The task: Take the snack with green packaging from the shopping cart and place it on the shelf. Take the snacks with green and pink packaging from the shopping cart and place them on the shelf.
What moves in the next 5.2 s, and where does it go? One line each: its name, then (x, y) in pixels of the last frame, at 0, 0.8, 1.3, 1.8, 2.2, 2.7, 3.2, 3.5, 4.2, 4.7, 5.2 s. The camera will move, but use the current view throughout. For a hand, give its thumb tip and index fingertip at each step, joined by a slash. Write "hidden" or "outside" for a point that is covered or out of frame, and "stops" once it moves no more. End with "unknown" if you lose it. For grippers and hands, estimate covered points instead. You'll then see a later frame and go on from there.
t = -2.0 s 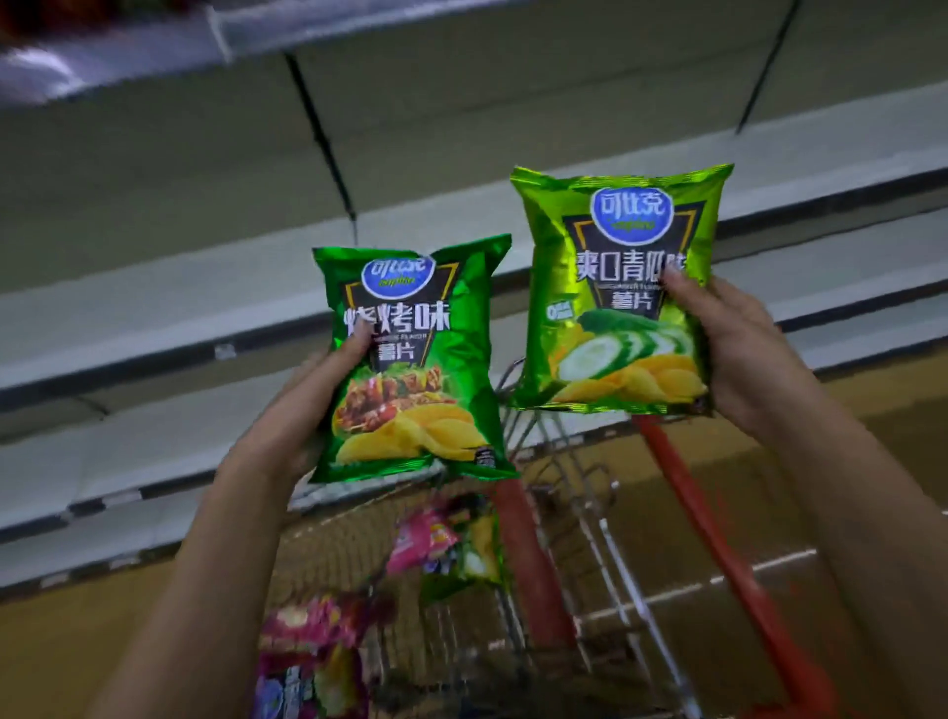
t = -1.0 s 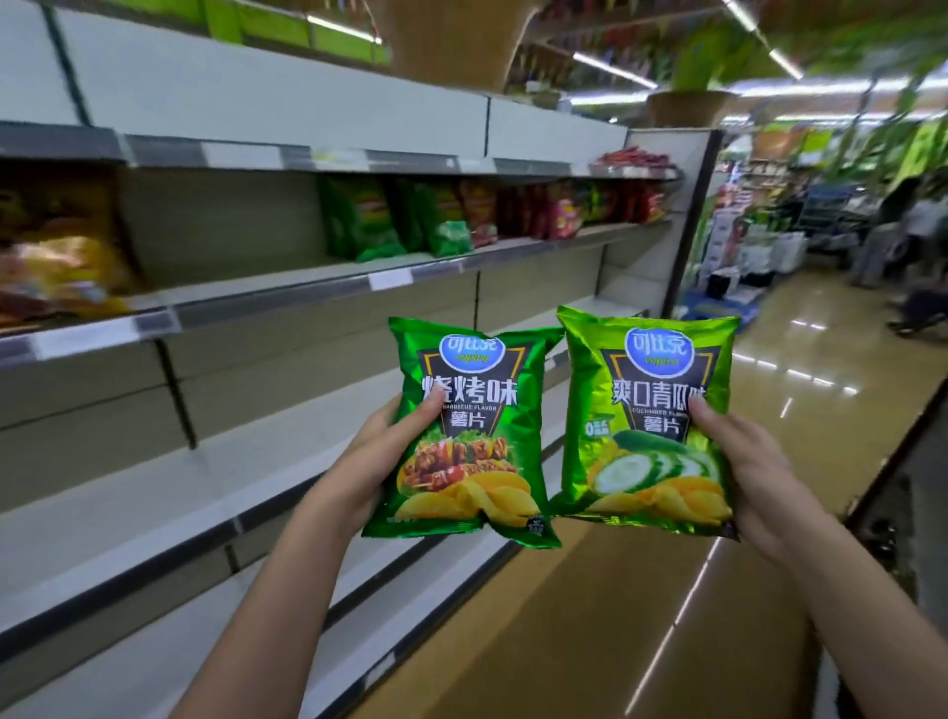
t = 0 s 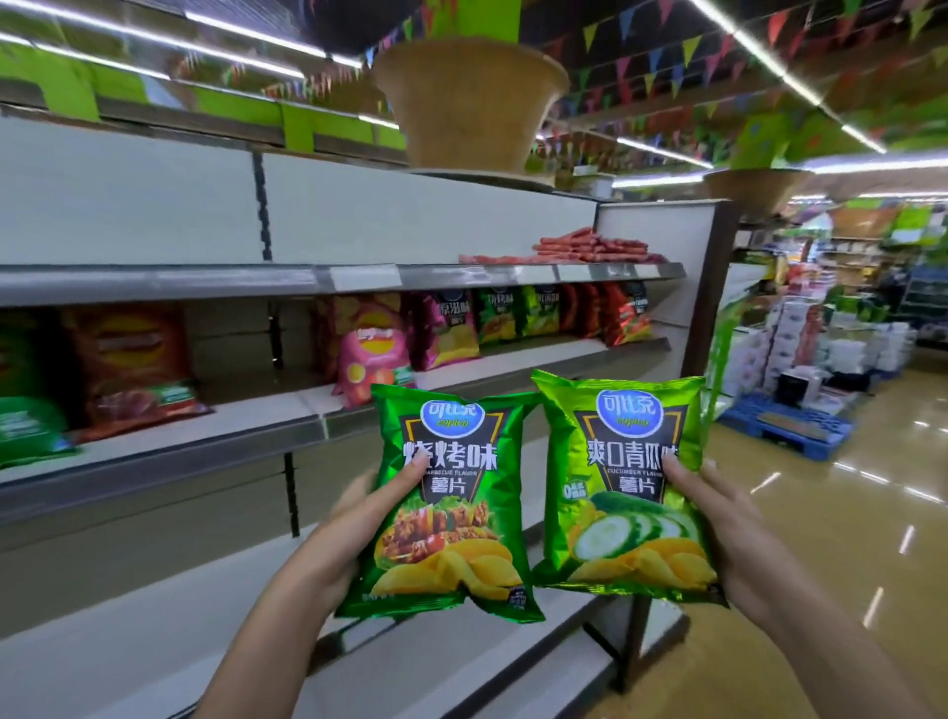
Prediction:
dark green Copico barbecue chip bag: (449, 501) (578, 363) (592, 352) (595, 335) (588, 323) (535, 317) (542, 316) (573, 326) hidden hidden hidden
light green Copico cucumber chip bag: (625, 485) (614, 359) (569, 320) (558, 314) (583, 303) (583, 303) (583, 303) hidden hidden hidden hidden
left hand: (433, 461)/(439, 456) (549, 354)/(541, 354) (553, 349)/(543, 358) (555, 331)/(545, 337) (570, 308)/(528, 318) (508, 334)/(488, 327) (521, 328)/(498, 327) (513, 387)/(508, 397) unknown
right hand: (658, 465)/(638, 457) (632, 343)/(615, 347) (579, 302)/(570, 306) (568, 300)/(570, 296) (567, 307)/(554, 307) (524, 299)/(517, 292) (530, 299)/(528, 294) (494, 378)/(497, 368) unknown

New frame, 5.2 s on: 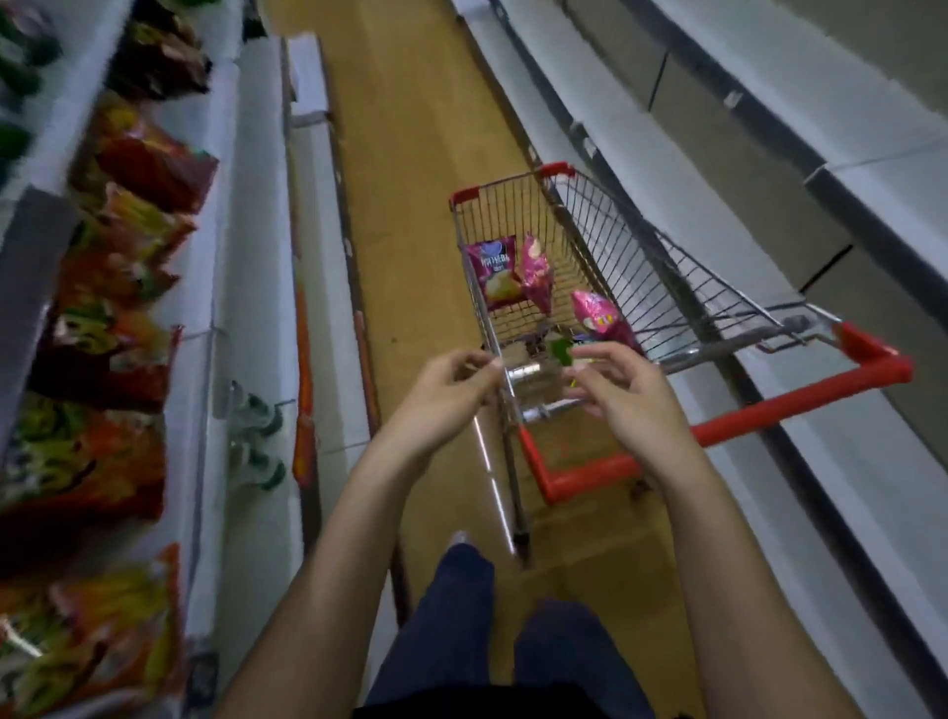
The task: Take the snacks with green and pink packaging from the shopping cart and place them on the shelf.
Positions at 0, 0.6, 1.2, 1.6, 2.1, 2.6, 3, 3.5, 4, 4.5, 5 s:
light green Copico cucumber chip bag: (560, 350) (560, 350) (598, 360) (590, 356) (621, 321) (570, 306) (561, 297) (544, 267) (542, 254) (538, 260) (560, 252)
pink Lay's tomato chip bag: (600, 316) (600, 316) (600, 316) (600, 316) (600, 316) (600, 316) (600, 316) (584, 319) (553, 334) (561, 329) (599, 269)
left hand: (502, 355)/(508, 362) (536, 253)/(535, 256) (555, 313)/(550, 321) (549, 300)/(535, 306) (596, 282)/(586, 307) (567, 270)/(586, 277) (562, 272)/(570, 277) (548, 248)/(552, 254) (553, 225)/(552, 245) (548, 233)/(547, 252) (563, 223)/(569, 242)
right hand: (569, 365)/(563, 354) (558, 306)/(554, 299) (598, 334)/(584, 357) (584, 348)/(580, 352) (624, 315)/(619, 319) (574, 286)/(587, 292) (582, 289)/(579, 302) (580, 315)/(587, 328) (534, 372)/(543, 342) (561, 331)/(566, 350) (611, 273)/(614, 280)

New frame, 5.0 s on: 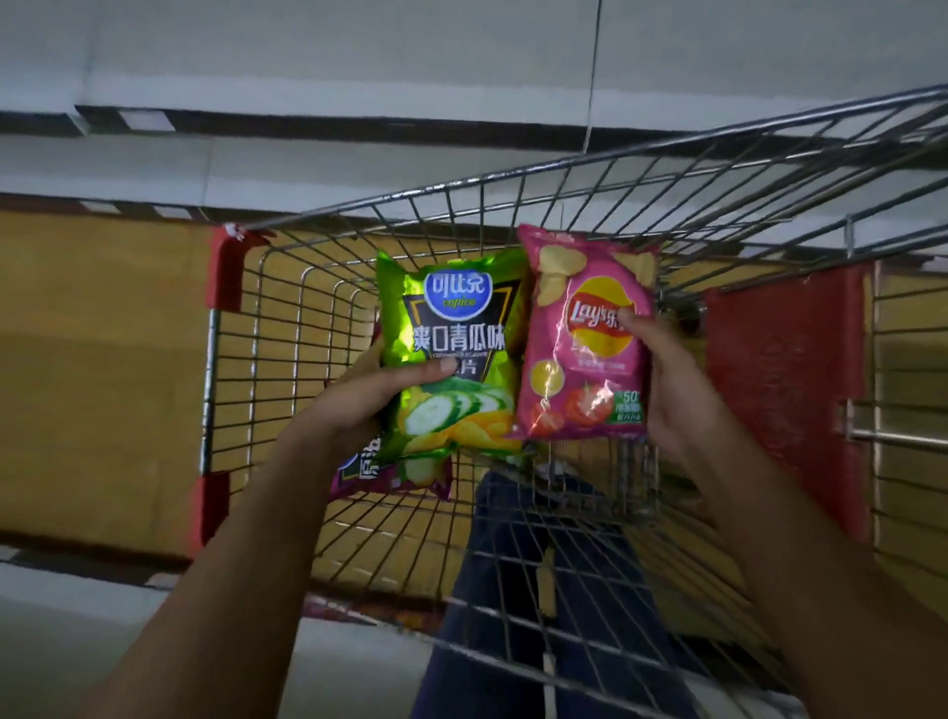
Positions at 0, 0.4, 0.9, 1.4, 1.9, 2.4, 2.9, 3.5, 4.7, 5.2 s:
light green Copico cucumber chip bag: (452, 356) (795, 215) hidden hidden hidden hidden hidden hidden hidden hidden
pink Lay's tomato chip bag: (587, 335) outside hidden hidden hidden hidden hidden hidden hidden hidden
left hand: (464, 378)/(454, 340) (803, 176)/(733, 159) unknown
right hand: (611, 318)/(598, 303) outside unknown

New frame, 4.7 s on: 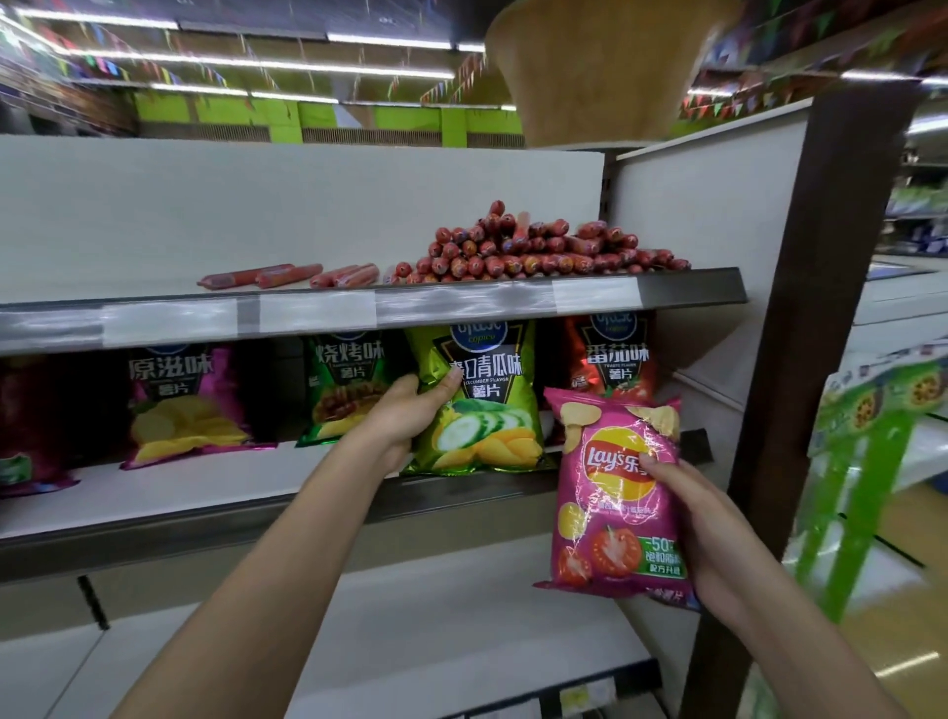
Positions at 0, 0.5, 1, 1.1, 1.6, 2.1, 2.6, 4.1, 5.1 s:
light green Copico cucumber chip bag: (478, 397) (476, 394) (459, 382) stops
pink Lay's tomato chip bag: (618, 495) (596, 485) (548, 466) (497, 460) (99, 493) (86, 447) outside outside outside
left hand: (461, 369)/(457, 378) (455, 366)/(445, 372) (439, 372)/(410, 384) (436, 413)/(422, 412) (139, 556)/(125, 502) (101, 487)/(109, 449) outside outside outside
right hand: (632, 463)/(629, 453) (610, 452)/(608, 442) (567, 432)/(564, 423) (522, 425)/(516, 415) (187, 408)/(186, 421) (191, 382)/(214, 387) outside/(5, 420) outside outside

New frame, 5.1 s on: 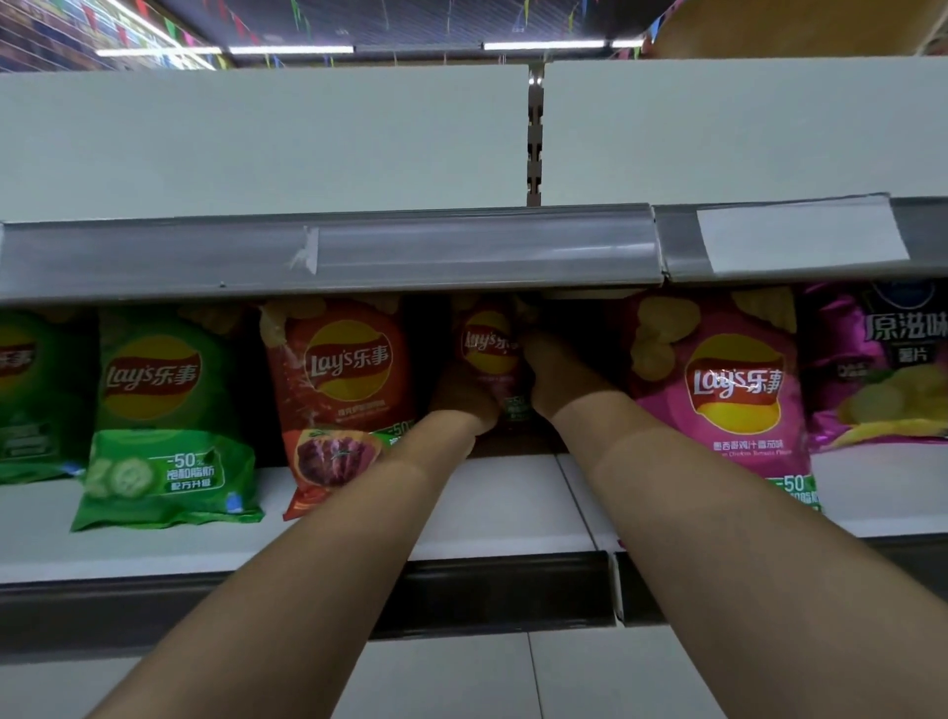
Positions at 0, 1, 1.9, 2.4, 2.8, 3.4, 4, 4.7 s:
pink Lay's tomato chip bag: (490, 356) (479, 353) (465, 357) (465, 357) (465, 357) (465, 357) (465, 357) hidden
pink Lay's tomato chip bag: (726, 397) (726, 397) (726, 397) (710, 406) (651, 413) (582, 420) (563, 422) (503, 384)
red Lay's chip bag: (344, 397) (344, 397) (335, 398) (305, 401) stops
left hand: (498, 381)/(482, 368) (489, 386)/(472, 376) (331, 456)/(303, 397) (787, 509)/(629, 382) (637, 491)/(561, 372) (523, 464)/(494, 390) (508, 500)/(502, 425) (475, 442)/(444, 403)
right hand: (514, 319)/(500, 331) (509, 315)/(486, 324) (334, 424)/(395, 407) (805, 432)/(829, 401) (702, 367)/(694, 391) (670, 384)/(673, 383) (636, 406)/(635, 407) (501, 300)/(516, 300)

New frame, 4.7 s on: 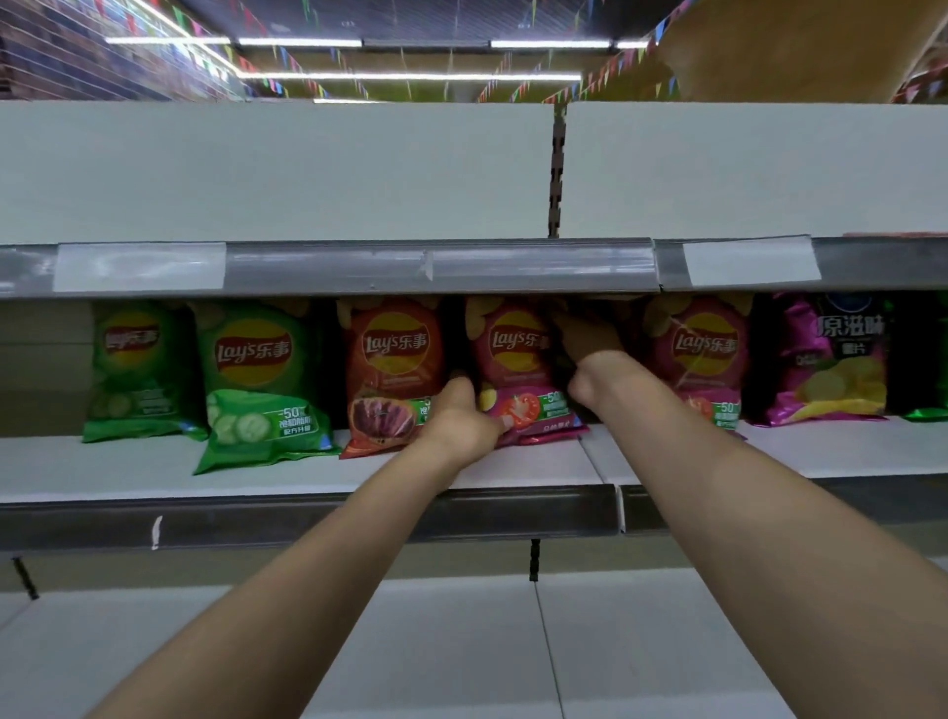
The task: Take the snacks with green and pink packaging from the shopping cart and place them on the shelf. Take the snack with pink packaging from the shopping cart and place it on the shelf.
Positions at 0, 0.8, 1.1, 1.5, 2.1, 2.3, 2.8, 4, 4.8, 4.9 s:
red Lay's chip bag: (393, 374) (393, 374) (384, 365) (389, 370) (321, 379) hidden hidden hidden hidden hidden
left hand: (513, 411)/(486, 380) (519, 373)/(493, 356) (408, 436)/(395, 391) (382, 422)/(375, 398) (131, 589)/(124, 534) outside unknown
right hand: (534, 299)/(543, 300) (539, 288)/(544, 289) (519, 281)/(541, 283) (513, 290)/(540, 292) (190, 428)/(178, 415) outside unknown

